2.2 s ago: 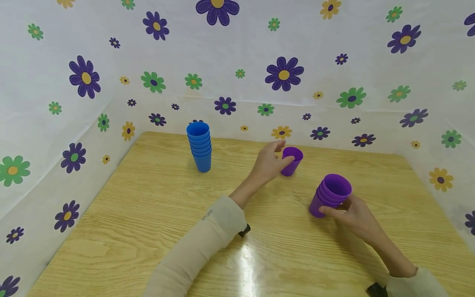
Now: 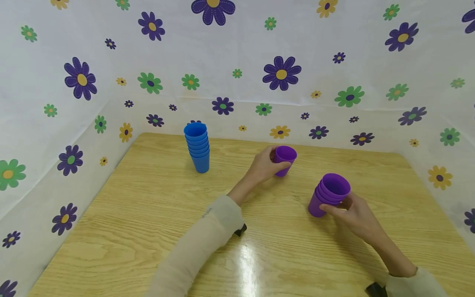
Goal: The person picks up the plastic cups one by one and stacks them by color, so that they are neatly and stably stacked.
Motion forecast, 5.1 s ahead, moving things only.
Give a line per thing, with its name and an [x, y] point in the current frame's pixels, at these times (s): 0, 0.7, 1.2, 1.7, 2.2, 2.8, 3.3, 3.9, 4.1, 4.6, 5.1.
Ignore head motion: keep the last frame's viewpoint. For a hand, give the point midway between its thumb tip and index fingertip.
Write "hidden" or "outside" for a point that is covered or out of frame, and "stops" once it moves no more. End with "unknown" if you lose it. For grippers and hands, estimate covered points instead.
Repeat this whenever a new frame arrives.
purple plastic cup: [284, 160] [283, 161] [299, 161] [312, 159] [326, 158] [346, 165] [347, 170] [345, 171] [345, 171] [336, 183] [336, 183]
left hand: [285, 155] [285, 154] [300, 155] [312, 153] [325, 151] [345, 159] [346, 164] [345, 166] [344, 166] [343, 164] [322, 161]

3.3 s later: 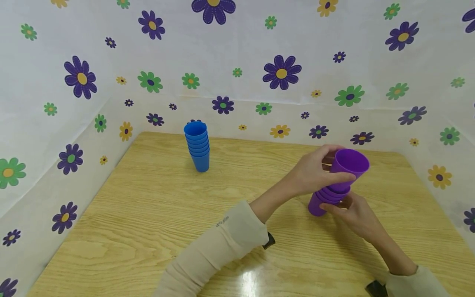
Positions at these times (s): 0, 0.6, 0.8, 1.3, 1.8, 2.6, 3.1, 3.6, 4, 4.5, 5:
purple plastic cup: [347, 169] [345, 171] [345, 171] [336, 183] [336, 182] [332, 176] [328, 165] [323, 157] [320, 151] [317, 147] [317, 147]
stack of purple plastic cups: [326, 199] [326, 200] [326, 200] [326, 200] [326, 199] [323, 192] [320, 180] [316, 172] [313, 166] [311, 163] [311, 162]
left hand: [346, 164] [345, 165] [344, 165] [343, 164] [322, 161] [274, 161] [257, 162] [247, 162] [245, 164] [240, 166] unknown
right hand: [322, 197] [322, 196] [322, 197] [322, 196] [322, 196] [318, 190] [316, 178] [312, 170] [308, 164] [307, 160] unknown

